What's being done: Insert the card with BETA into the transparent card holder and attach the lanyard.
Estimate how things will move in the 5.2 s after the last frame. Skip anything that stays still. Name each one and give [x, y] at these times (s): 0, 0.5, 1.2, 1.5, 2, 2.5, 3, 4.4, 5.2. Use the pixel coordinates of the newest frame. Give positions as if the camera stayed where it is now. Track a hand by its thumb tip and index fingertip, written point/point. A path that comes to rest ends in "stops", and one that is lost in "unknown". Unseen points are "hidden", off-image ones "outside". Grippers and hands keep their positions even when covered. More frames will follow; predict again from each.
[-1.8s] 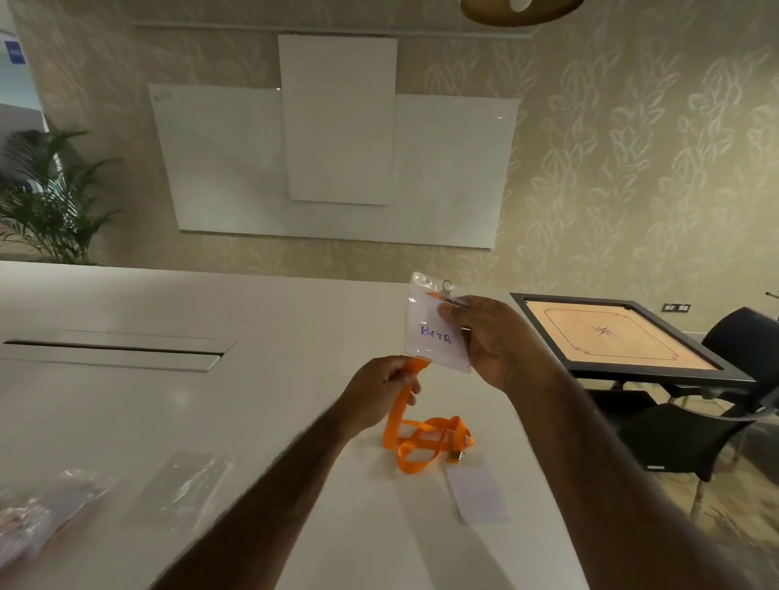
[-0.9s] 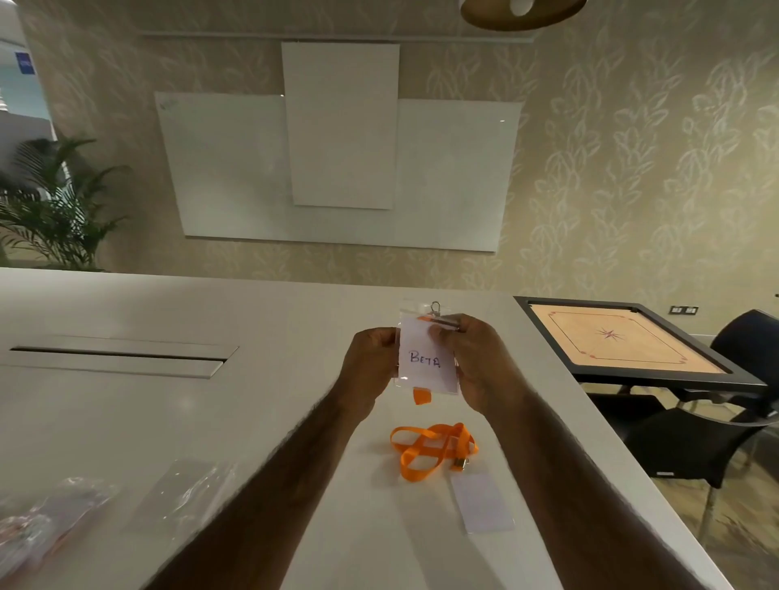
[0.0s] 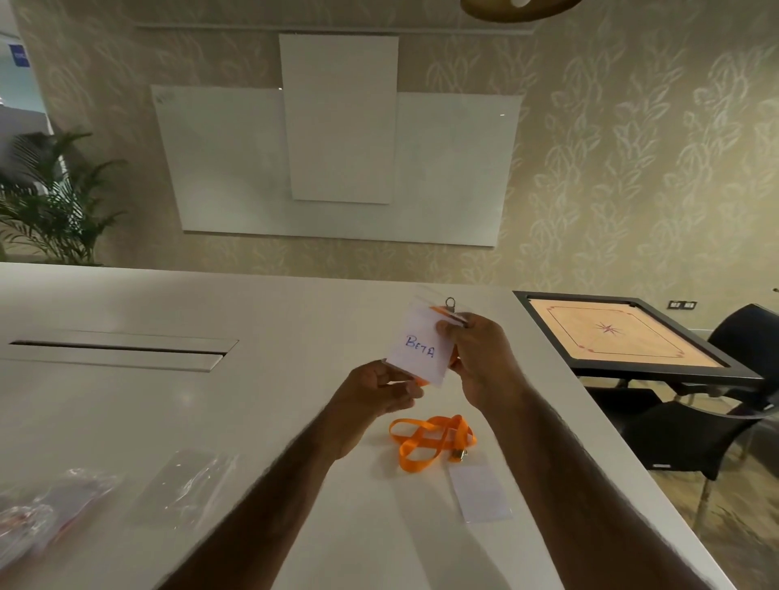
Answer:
BETA card holder with orange lanyard: [422, 344] [403, 370] [319, 470] [286, 514] [291, 515] [278, 511] stops
small clear zip bag: [186, 487] [186, 487] [186, 487] [186, 487] [186, 487] [204, 473] [208, 466] [311, 379] [317, 354]
left hand: [418, 385]/[421, 370] [386, 381]/[397, 376] [308, 457]/[296, 449] [263, 498]/[257, 496] [254, 483]/[250, 475] [221, 484]/[192, 454] [205, 477]/[201, 450] [302, 371]/[306, 385] [287, 366]/[286, 338]
right hand: [445, 325]/[438, 316] [417, 356]/[410, 349] [336, 455]/[345, 440] [301, 494]/[317, 475] [286, 476]/[313, 461] [283, 440]/[291, 435] [247, 447]/[246, 463] [303, 381]/[312, 392] [335, 358]/[323, 361]

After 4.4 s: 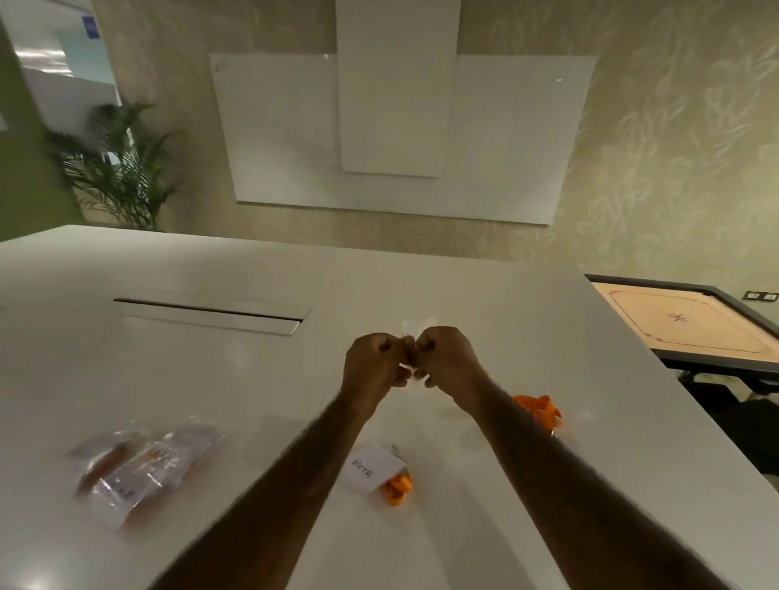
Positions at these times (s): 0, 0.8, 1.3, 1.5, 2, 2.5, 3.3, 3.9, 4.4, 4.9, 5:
small clear zip bag: [414, 349] [417, 326] [396, 337] [393, 336] [400, 339] [392, 347] [389, 347] [377, 347] [364, 351] [357, 355] [357, 355]
left hand: [409, 341]/[412, 355] [390, 335]/[388, 308] [405, 355]/[386, 301] [406, 364]/[386, 304] [411, 384]/[380, 292] [415, 385]/[391, 312] [411, 379]/[390, 317] [393, 366]/[378, 324] [378, 368]/[365, 317] [372, 372]/[359, 319] [372, 372]/[359, 318]
right hand: [408, 351]/[417, 362] [436, 331]/[423, 333] [411, 326]/[406, 332] [409, 328]/[404, 337] [416, 334]/[402, 338] [399, 343]/[392, 348] [391, 331]/[390, 341] [407, 321]/[404, 337] [376, 477]/[382, 434] [372, 490]/[393, 448] [371, 489]/[393, 455]

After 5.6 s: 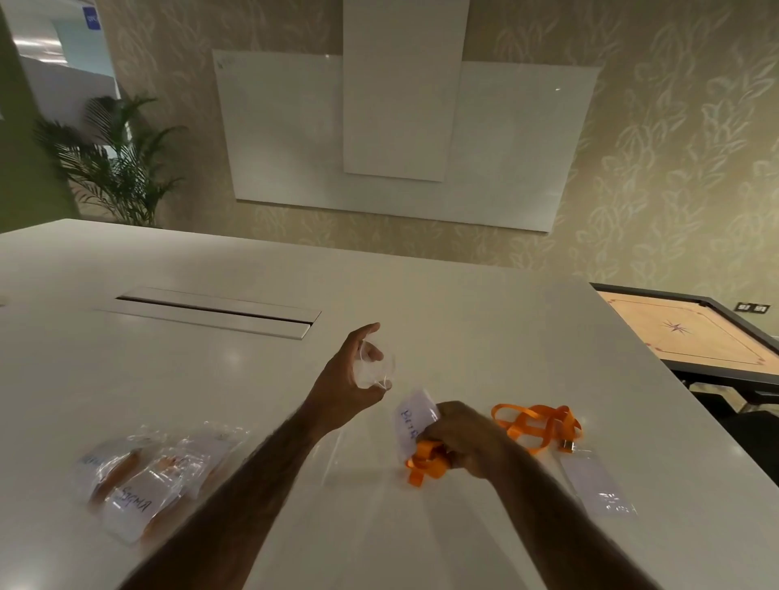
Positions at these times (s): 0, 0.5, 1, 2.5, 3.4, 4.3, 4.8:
BETA card holder with orange lanyard: [417, 426] [455, 308] [428, 314] [411, 336] [416, 351] [427, 378] [431, 371]
small clear zip bag: [374, 367] [378, 366] [390, 358] [400, 349] [405, 355] [419, 373] [421, 365]
left hand: [389, 385]/[378, 329] [398, 386]/[384, 329] [408, 380]/[395, 327] [429, 378]/[397, 296] [432, 378]/[404, 301] [450, 391]/[409, 302] [446, 383]/[438, 363]
right hand: [426, 439]/[415, 434] [459, 326]/[445, 311] [434, 334]/[421, 322] [413, 333]/[421, 331] [422, 357]/[413, 346] [415, 356]/[413, 359] [426, 349]/[428, 353]

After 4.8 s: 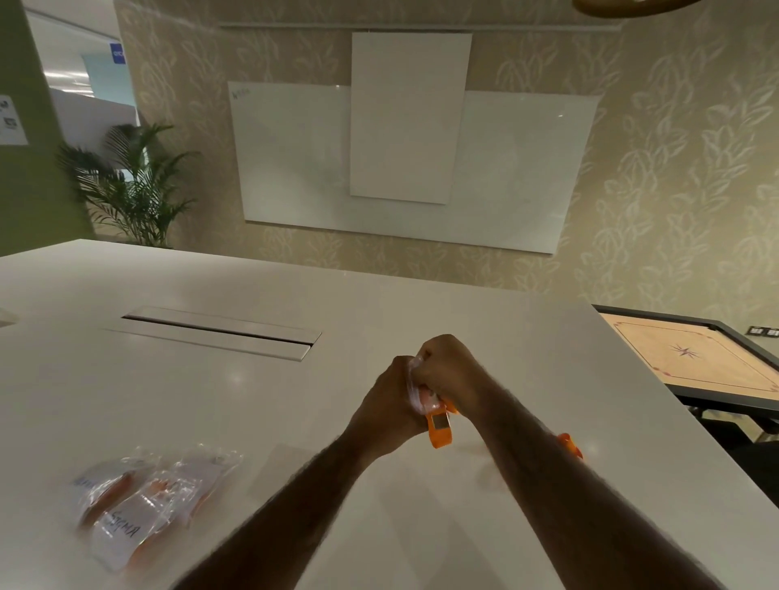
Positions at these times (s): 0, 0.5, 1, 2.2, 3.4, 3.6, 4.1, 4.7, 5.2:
BETA card holder with orange lanyard: [424, 397] [396, 367] [389, 352] [413, 376] [413, 380] [416, 394] [401, 388] [408, 392] [409, 388]
small clear zip bag: [415, 389] [388, 364] [381, 349] [410, 375] [412, 375] [416, 388] [401, 384] [408, 386] [409, 382]
left hand: [440, 408]/[432, 388] [420, 379]/[400, 354] [425, 357]/[390, 333] [441, 400]/[420, 349] [454, 411]/[410, 316] [414, 361]/[417, 342] [391, 341]/[395, 346] [397, 345]/[400, 347] [410, 355]/[414, 355]
right hand: [420, 373]/[422, 378] [402, 408]/[411, 372] [413, 355]/[423, 342] [425, 367]/[425, 371] [423, 371]/[423, 374] [436, 371]/[435, 376] [416, 348]/[425, 356] [430, 359]/[426, 353] [421, 366]/[419, 360]

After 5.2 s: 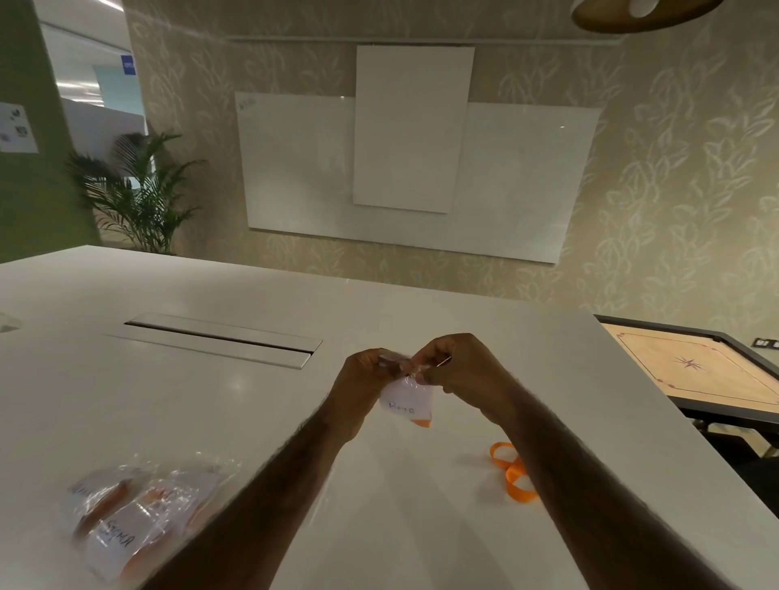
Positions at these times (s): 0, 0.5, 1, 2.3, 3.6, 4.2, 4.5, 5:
BETA card holder with orange lanyard: [408, 399] [406, 403] [407, 410] [432, 405] [421, 422] [427, 417] [424, 423] [423, 426]
small clear zip bag: [408, 393] [406, 396] [409, 402] [431, 398] [421, 413] [427, 408] [424, 413] [423, 418]
left hand: [409, 365]/[413, 366] [401, 364]/[410, 367] [411, 366]/[417, 367] [411, 371]/[417, 372] [417, 375]/[419, 380] [428, 367]/[424, 371] [422, 376]/[415, 379] [424, 377]/[411, 386]
right hand: [420, 377]/[418, 371] [422, 385]/[420, 380] [433, 379]/[433, 383] [437, 367]/[441, 373] [440, 375]/[437, 382] [445, 365]/[448, 375] [450, 377]/[451, 386] [432, 389]/[433, 386]

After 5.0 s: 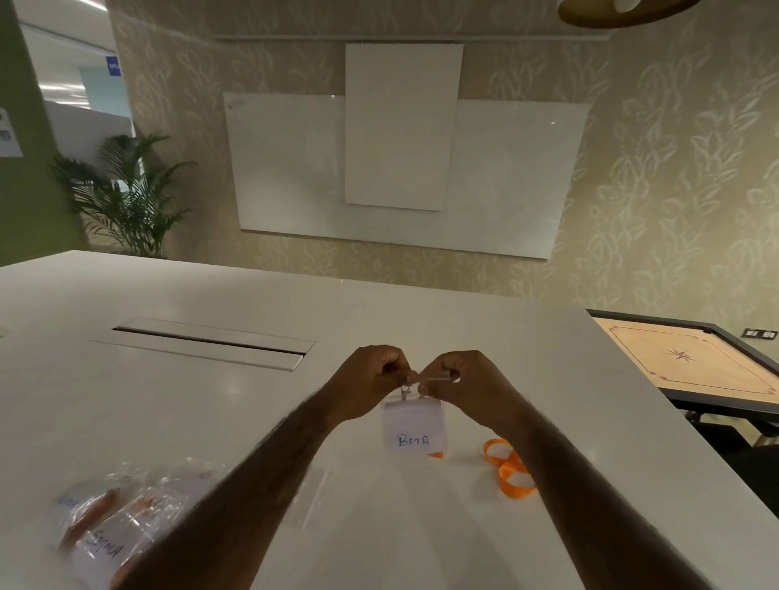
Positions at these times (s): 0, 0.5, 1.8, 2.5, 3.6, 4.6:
BETA card holder with orange lanyard: [414, 426] [423, 427] [417, 419] [413, 401] [185, 483] [147, 514]
small clear zip bag: [414, 417] [421, 418] [417, 409] [413, 391] [188, 474] [149, 506]
left hand: [414, 376]/[401, 385] [407, 382]/[403, 387] [382, 369]/[384, 379] [383, 341]/[385, 359] [160, 436]/[162, 449] [138, 462]/[136, 451]
right hand: [423, 388]/[424, 385] [427, 381]/[427, 387] [449, 378]/[442, 382] [450, 363]/[446, 367] [240, 443]/[242, 446] [172, 484]/[176, 486]

